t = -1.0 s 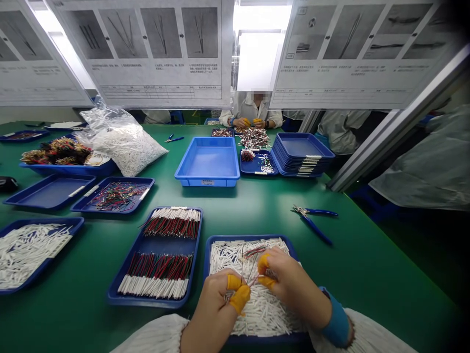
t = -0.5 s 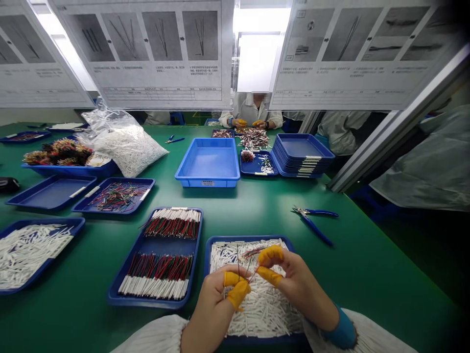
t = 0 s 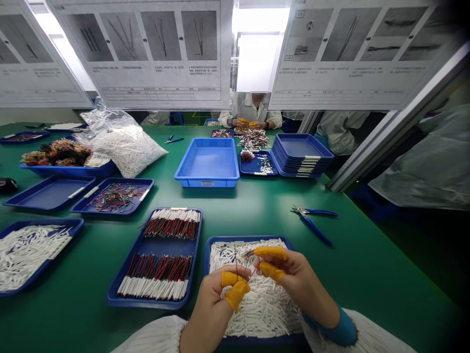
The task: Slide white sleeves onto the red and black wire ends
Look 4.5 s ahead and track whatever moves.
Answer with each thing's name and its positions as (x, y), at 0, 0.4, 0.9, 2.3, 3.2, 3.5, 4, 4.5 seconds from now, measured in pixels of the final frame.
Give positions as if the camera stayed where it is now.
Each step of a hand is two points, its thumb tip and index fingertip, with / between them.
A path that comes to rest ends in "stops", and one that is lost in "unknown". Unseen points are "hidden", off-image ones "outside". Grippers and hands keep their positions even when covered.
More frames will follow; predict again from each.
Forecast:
red and black wire assembly: (243, 276) (248, 275) (248, 276) (248, 282) (256, 291) stops
white sleeves: hidden (269, 250) (267, 252) (265, 264) stops
left hand: (247, 286)/(252, 279) (248, 287)/(253, 290) (252, 286)/(253, 293) (256, 297)/(259, 307) (255, 310)/(254, 330) stops
right hand: (258, 266)/(254, 256) (275, 247)/(275, 243) (272, 251)/(273, 247) (266, 261)/(261, 258) (269, 255)/(268, 251) (269, 257)/(267, 252) stops

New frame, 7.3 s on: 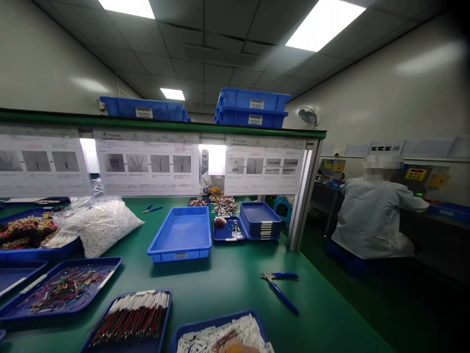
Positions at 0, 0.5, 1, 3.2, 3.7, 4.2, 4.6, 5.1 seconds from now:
red and black wire assembly: hidden hidden hidden (223, 343) (223, 343) (223, 343) (225, 341) outside

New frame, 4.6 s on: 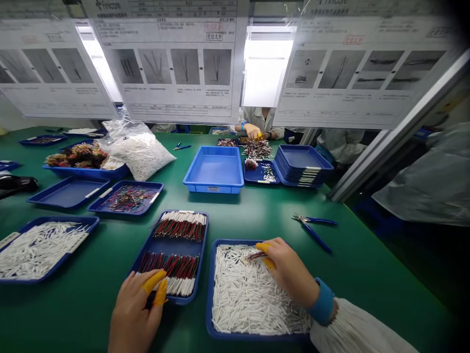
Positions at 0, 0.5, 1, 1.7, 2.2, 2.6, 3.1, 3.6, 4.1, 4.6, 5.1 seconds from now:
red and black wire assembly: (257, 256) (251, 270) (251, 268) (232, 264) (248, 276) (250, 277) (254, 282) (260, 291) (263, 295) (254, 287) (252, 284)
left hand: (159, 290)/(165, 277) (238, 278)/(248, 276) (231, 276)/(242, 275) (223, 267)/(225, 269) (243, 281)/(242, 285) (252, 296)/(254, 311) (259, 296)/(257, 315) (264, 310)/(260, 330) (264, 312)/(261, 330) (256, 302)/(251, 323) (258, 295)/(249, 318)
right hand: (271, 256)/(255, 251) (264, 265)/(255, 266) (263, 265)/(256, 267) (273, 255)/(268, 254) (258, 276)/(256, 273) (261, 280)/(258, 278) (269, 268)/(267, 270) (266, 274)/(263, 269) (263, 276)/(263, 277) (276, 261)/(270, 257) (276, 283)/(269, 290)

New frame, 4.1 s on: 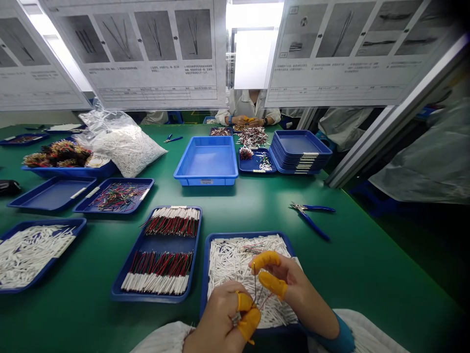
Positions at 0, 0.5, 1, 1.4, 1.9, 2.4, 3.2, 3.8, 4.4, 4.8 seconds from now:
red and black wire assembly: (256, 292) (247, 284) (245, 281) (245, 278) (242, 274) (244, 279) (247, 277) (247, 278) (252, 288) (253, 288)
white sleeves: hidden hidden hidden hidden (251, 274) (252, 272) (269, 256) (265, 262) stops
left hand: (257, 311)/(255, 328) (250, 300)/(244, 322) (251, 293)/(243, 317) (249, 291)/(241, 316) (248, 288)/(253, 275) (251, 294)/(254, 276) (248, 291)/(255, 296) (248, 290)/(254, 299) (255, 304)/(257, 314) (256, 304)/(260, 317)
right hand: (256, 274)/(256, 274) (270, 255)/(264, 252) (271, 276)/(264, 285) (270, 278)/(265, 286) (255, 276)/(254, 279) (259, 277)/(244, 260) (272, 251)/(272, 246) (265, 262)/(265, 255) (270, 254)/(268, 248) (267, 258)/(265, 252)

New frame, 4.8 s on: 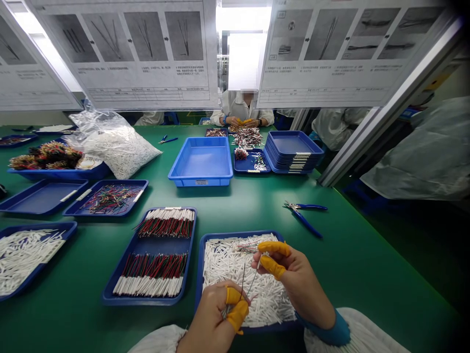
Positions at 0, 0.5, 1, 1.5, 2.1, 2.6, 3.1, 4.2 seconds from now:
white sleeves: (259, 261) (262, 257) (260, 260) (259, 261) (257, 263) (251, 276) (246, 289) hidden
left hand: (249, 303)/(254, 316) (243, 301)/(249, 309) (242, 314)/(246, 329) (242, 315)/(247, 332) (241, 315)/(247, 330) (243, 309)/(250, 320) (240, 303)/(249, 299) (249, 303)/(250, 319)
right hand: (259, 257)/(258, 250) (263, 253)/(259, 246) (263, 256)/(258, 250) (259, 258)/(255, 253) (256, 265)/(253, 260) (251, 274)/(243, 262) (244, 298)/(240, 288) (238, 299)/(245, 295)

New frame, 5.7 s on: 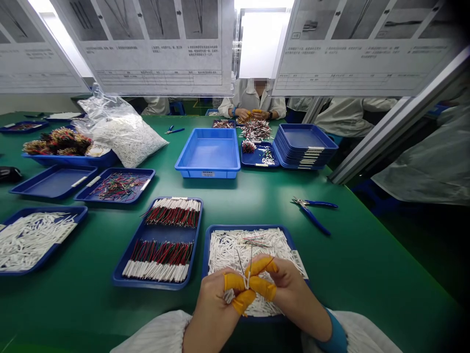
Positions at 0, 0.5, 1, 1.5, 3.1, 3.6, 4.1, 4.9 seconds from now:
red and black wire assembly: (246, 277) (254, 280) (255, 285) (258, 291) hidden hidden hidden hidden
white sleeves: (246, 282) (251, 286) (254, 288) (256, 296) hidden hidden hidden hidden
red and black wire assembly: (258, 243) (258, 243) (258, 243) (258, 243) (258, 243) (260, 243) (244, 251) (254, 252)
left hand: (251, 290)/(244, 305) (253, 293)/(256, 316) (255, 297)/(261, 300) (252, 299)/(255, 310) (132, 285)/(137, 273) (123, 290)/(123, 266) (189, 289)/(202, 274) (246, 264)/(248, 254)
right hand: (247, 284)/(252, 285) (254, 279)/(246, 277) (257, 275)/(258, 277) (260, 270)/(266, 286) (272, 261)/(264, 254) (269, 250)/(263, 245) (259, 245)/(250, 247) (271, 250)/(267, 246)

